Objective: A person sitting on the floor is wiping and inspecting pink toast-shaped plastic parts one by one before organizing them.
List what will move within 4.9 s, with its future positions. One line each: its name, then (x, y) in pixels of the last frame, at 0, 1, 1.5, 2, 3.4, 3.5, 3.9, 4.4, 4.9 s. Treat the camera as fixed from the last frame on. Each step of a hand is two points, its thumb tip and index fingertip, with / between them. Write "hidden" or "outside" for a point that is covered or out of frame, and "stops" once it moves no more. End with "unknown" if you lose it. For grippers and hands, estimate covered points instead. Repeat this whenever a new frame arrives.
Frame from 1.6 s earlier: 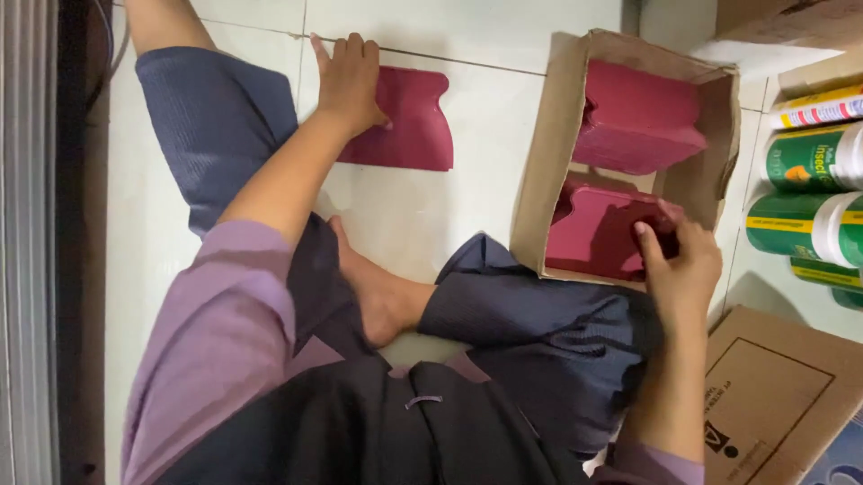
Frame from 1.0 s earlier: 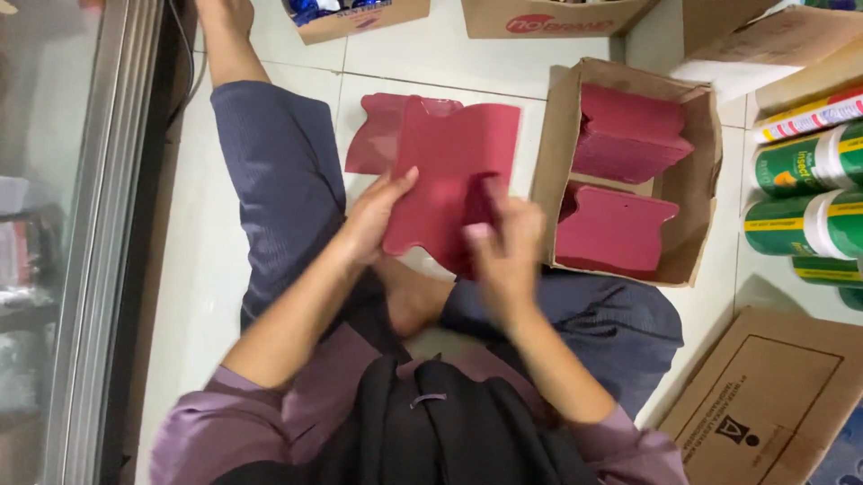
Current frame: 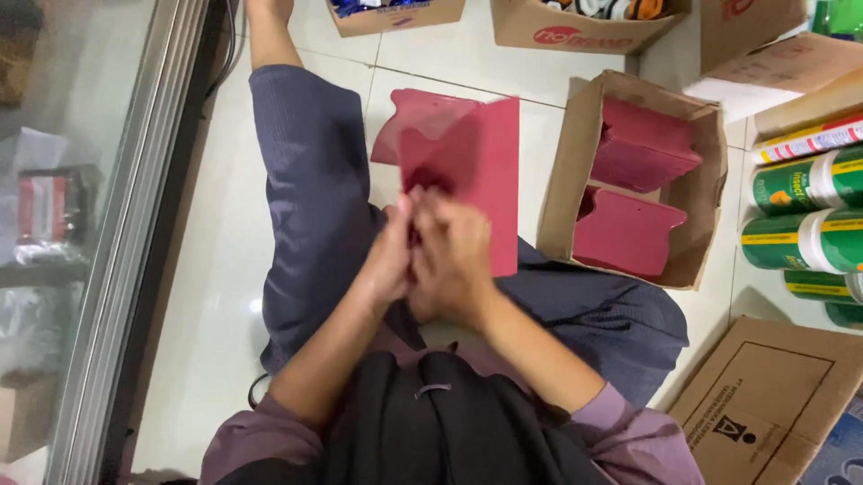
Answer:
dark red wiping cloth: (426, 183) (423, 245) (533, 277) (548, 266) (517, 186) (528, 191) (496, 216) (529, 217) (533, 289)
pink toast-shaped plastic part: (465, 182) (441, 168) (489, 231) (475, 220) (458, 180) (467, 186) (459, 162) (430, 155) (544, 201)
left hand: (406, 174)/(402, 187) (381, 191)/(397, 174) (446, 242)/(463, 236) (421, 216)/(402, 199) (407, 189)/(433, 183) (428, 181)/(411, 185) (403, 174)/(440, 170) (371, 178)/(405, 177) (515, 230)/(540, 219)
right hand: (406, 242)/(411, 196) (412, 277)/(407, 257) (545, 236)/(521, 237) (538, 233)/(538, 227) (500, 218)/(501, 184) (509, 216)/(518, 180) (484, 241)/(479, 208) (524, 242)/(521, 211) (543, 245)/(563, 228)

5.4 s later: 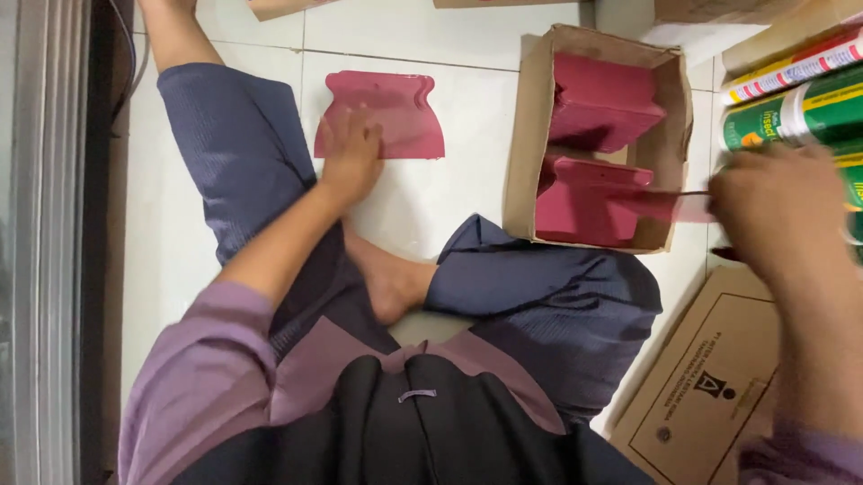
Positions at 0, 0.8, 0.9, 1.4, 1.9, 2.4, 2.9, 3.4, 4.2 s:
dark red wiping cloth: (536, 236) (590, 186) (597, 191) (590, 179) (455, 134) (448, 116) (367, 200) (376, 210) (481, 199)
pink toast-shaped plastic part: (667, 206) (594, 180) (594, 186) (588, 193) stops
pink toast-shaped plastic part: (384, 116) (384, 100) (387, 104) (425, 109) (411, 235) (396, 247) (387, 175) (383, 167) (315, 153)
left hand: (377, 157)/(376, 128) (377, 126)/(349, 66) (373, 121)/(345, 62) (381, 136)/(374, 110) (386, 207)/(335, 196) (364, 217)/(335, 197) (342, 187)/(336, 193) (339, 177)/(354, 186) (301, 172)/(304, 154)
right hand: (716, 196)/(726, 196) (569, 189)/(594, 147) (582, 188)/(607, 149) (595, 155)/(618, 119) (452, 143)/(453, 99) (446, 144)/(428, 117) (354, 242)/(341, 206) (371, 243)/(353, 213) (488, 197)/(487, 173)

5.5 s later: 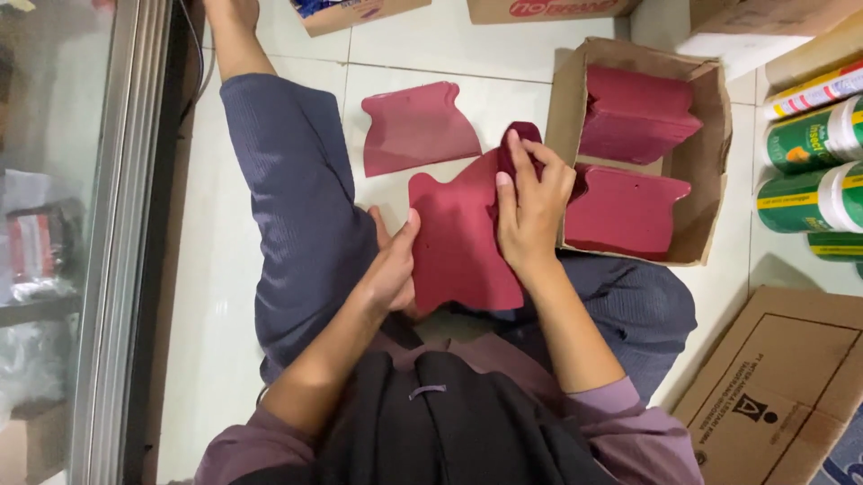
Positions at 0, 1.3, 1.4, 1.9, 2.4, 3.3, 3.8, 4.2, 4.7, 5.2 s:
dark red wiping cloth: (519, 143) (436, 219) (418, 236) (487, 256) (682, 192) (640, 153) (653, 162) (429, 189) (401, 152) (396, 191)
pink toast-shaped plastic part: (462, 236) (444, 172) (440, 167) (438, 168) (681, 118) (637, 91) (629, 98) stops
pink toast-shaped plastic part: (418, 128) (418, 128) (418, 128) (418, 128) (418, 128) (430, 84) (419, 3) (424, 81) hidden (323, 183)
left hand: (417, 212)/(374, 212) (361, 168)/(408, 172) (358, 167)/(401, 178) (440, 191)/(437, 157) (436, 170)/(445, 140) (406, 149)/(375, 92) (397, 126)/(401, 102) (411, 161)/(434, 165) (394, 196)/(419, 189) (366, 179)/(406, 175)
right hand: (503, 173)/(507, 132) (420, 258)/(417, 224) (409, 271)/(402, 244) (487, 238)/(483, 213) (723, 167)/(709, 162) (651, 131)/(661, 121) (656, 137)/(678, 102) (406, 219)/(414, 172) (397, 208)/(388, 163) (385, 237)/(372, 203)

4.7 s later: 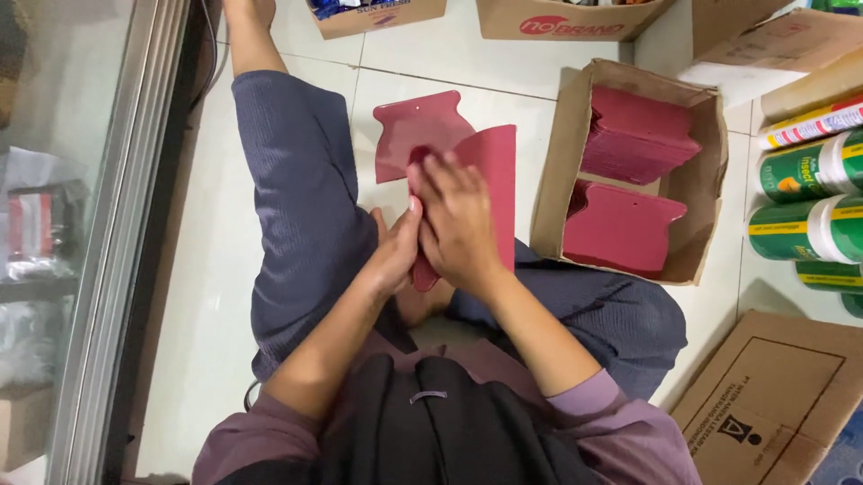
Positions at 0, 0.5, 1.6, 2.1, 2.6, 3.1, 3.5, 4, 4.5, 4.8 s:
dark red wiping cloth: (423, 159) (415, 197) (436, 212) (529, 263) (550, 252) (469, 187) (474, 182) (431, 188) (469, 208) (504, 212)
pink toast-shaped plastic part: (475, 202) (463, 184) (475, 171) (495, 224) (486, 212) (497, 196) (492, 203) (494, 200) (468, 173) (428, 150)
left hand: (412, 202)/(433, 197) (385, 183)/(421, 183) (409, 186)/(426, 193) (451, 213)/(463, 219) (427, 195)/(427, 186) (438, 204)/(401, 194) (430, 210)/(384, 207) (414, 185)/(382, 197) (395, 167)/(425, 174) (373, 163)/(399, 155)
right hand: (414, 214)/(410, 169) (400, 242)/(390, 207) (426, 251)/(422, 218) (554, 224)/(539, 225) (545, 208)/(545, 205) (462, 208)/(466, 166) (452, 207)/(468, 163) (427, 231)/(415, 194) (447, 241)/(457, 205) (492, 235)/(490, 212)

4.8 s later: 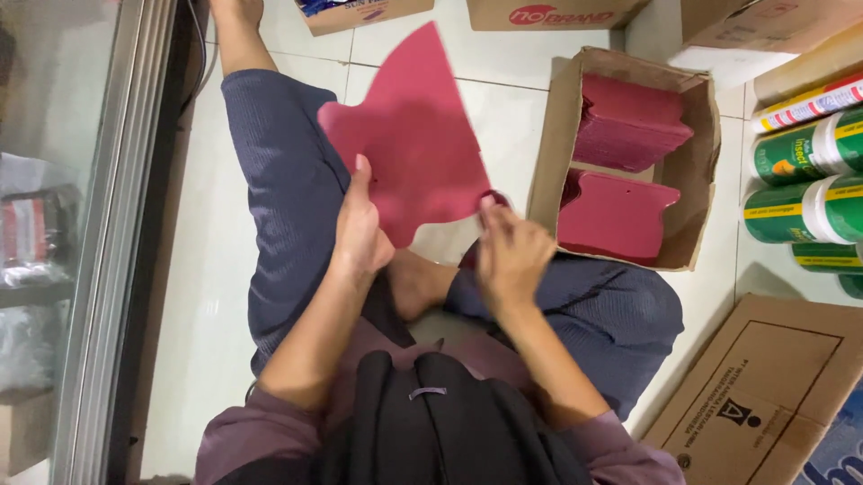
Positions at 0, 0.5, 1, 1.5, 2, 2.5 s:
dark red wiping cloth: (494, 203) (523, 278) (562, 255) (597, 233) (630, 213) (448, 190)
pink toast-shaped plastic part: (411, 141) (505, 171) (624, 221) (600, 216) (610, 215) (610, 215)
pink toast-shaped plastic part: (406, 121) (406, 121) (406, 121) (412, 59) (498, 49) (479, 204)
left hand: (360, 158)/(386, 150) (520, 246)/(539, 206) (410, 169)/(393, 109) (406, 156)/(383, 100) (402, 142)/(394, 148) (435, 274)/(439, 225)
right hand: (483, 226)/(480, 203) (531, 243)/(535, 252) (683, 212)/(688, 209) (629, 208)/(631, 204) (634, 189)/(640, 173) (430, 206)/(442, 229)

